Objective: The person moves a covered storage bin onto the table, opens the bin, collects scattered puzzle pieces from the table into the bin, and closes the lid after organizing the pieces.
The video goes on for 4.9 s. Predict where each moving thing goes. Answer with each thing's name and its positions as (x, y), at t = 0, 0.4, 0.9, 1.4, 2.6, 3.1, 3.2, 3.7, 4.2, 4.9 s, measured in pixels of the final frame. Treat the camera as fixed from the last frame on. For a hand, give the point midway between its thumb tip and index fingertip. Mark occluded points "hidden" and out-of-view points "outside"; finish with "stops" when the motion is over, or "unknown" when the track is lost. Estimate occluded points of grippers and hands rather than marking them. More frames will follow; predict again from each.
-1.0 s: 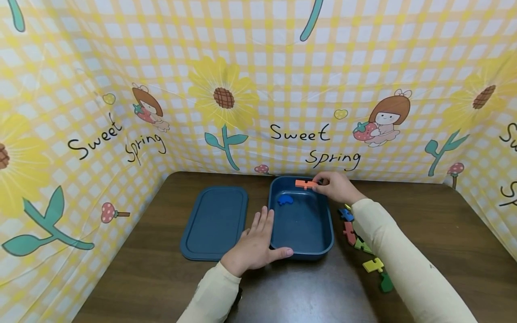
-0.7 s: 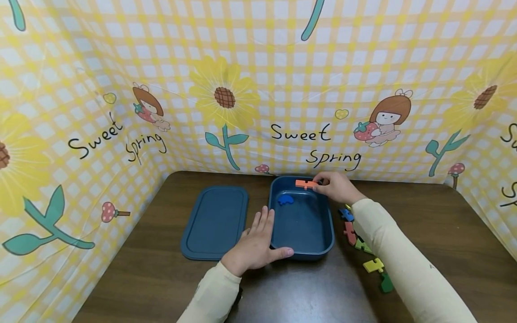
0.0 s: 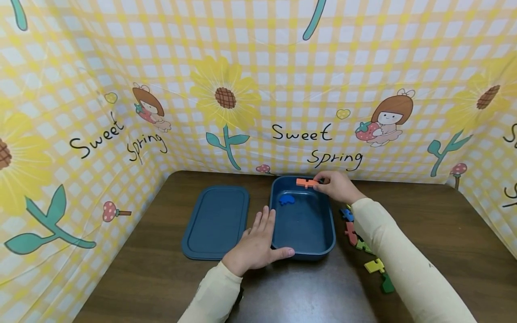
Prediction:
orange puzzle piece: (307, 183) (306, 183) (305, 183) (305, 199) stops
right hand: (304, 184) (303, 184) (302, 183) (305, 179) (349, 203) (354, 209) (354, 209) (355, 211) (354, 207) (351, 205)

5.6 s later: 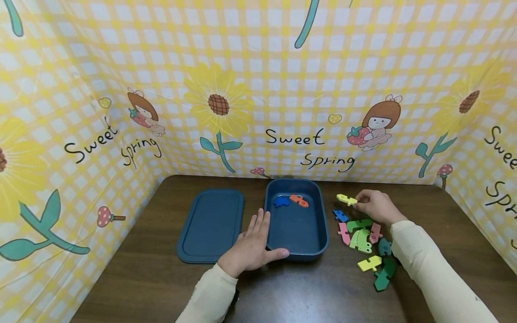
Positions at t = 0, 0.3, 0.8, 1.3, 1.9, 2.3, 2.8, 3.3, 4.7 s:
yellow puzzle piece: (347, 199) (347, 199) (346, 199) (345, 197) (341, 195) (338, 194) (334, 193) (329, 194) (320, 196)
right hand: (343, 203) (343, 203) (344, 203) (342, 201) (338, 198) (335, 198) (331, 197) (327, 198) (318, 199)

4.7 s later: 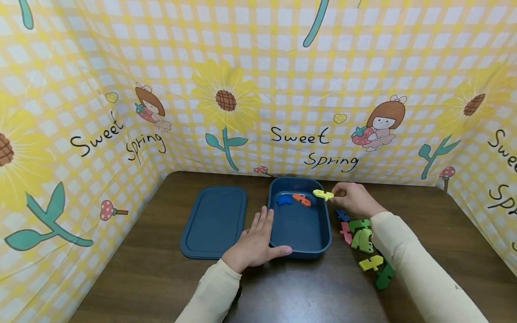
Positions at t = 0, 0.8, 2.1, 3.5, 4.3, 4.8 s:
yellow puzzle piece: (323, 195) (315, 195) (299, 199) (290, 206) stops
right hand: (321, 198) (313, 198) (297, 202) (288, 208) (285, 210) (284, 208)

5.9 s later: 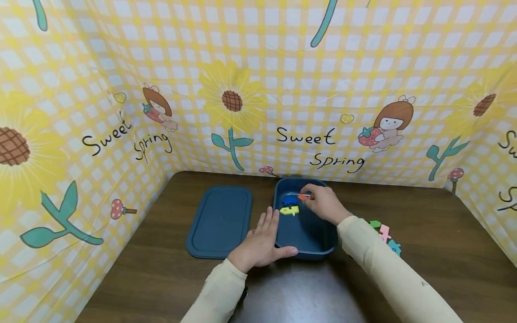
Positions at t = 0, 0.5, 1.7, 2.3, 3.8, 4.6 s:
light blue puzzle piece: (349, 215) (349, 215) (348, 216) (349, 215) (349, 213) (348, 204)
right hand: (293, 196) (328, 188) (342, 217) (342, 215) (343, 216) (342, 207)

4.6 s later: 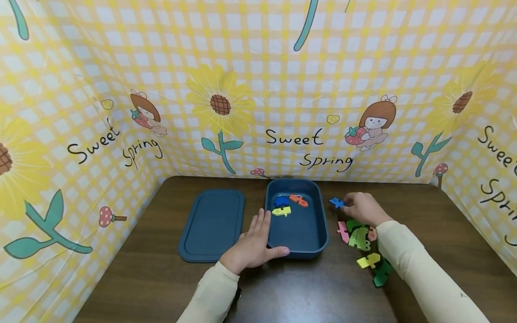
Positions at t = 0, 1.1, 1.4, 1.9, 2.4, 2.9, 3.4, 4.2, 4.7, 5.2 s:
light blue puzzle piece: (338, 203) (334, 195) (330, 193) (321, 193) (315, 193) (308, 193) (303, 193) (297, 195) stops
right hand: (332, 205) (330, 200) (325, 199) (317, 199) (310, 197) (304, 196) (299, 197) (292, 201) stops

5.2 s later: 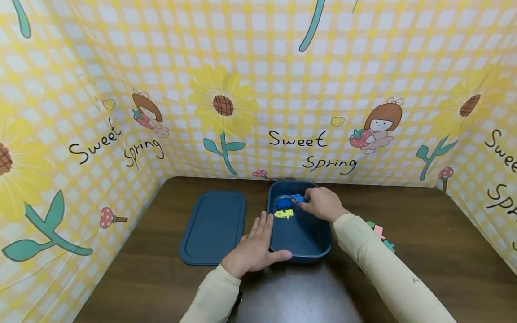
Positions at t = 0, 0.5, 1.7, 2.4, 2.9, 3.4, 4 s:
light blue puzzle piece: (297, 198) (297, 198) (301, 211) stops
right hand: (293, 203) (293, 204) (321, 198) (356, 217) (361, 222) (362, 224) (360, 226)

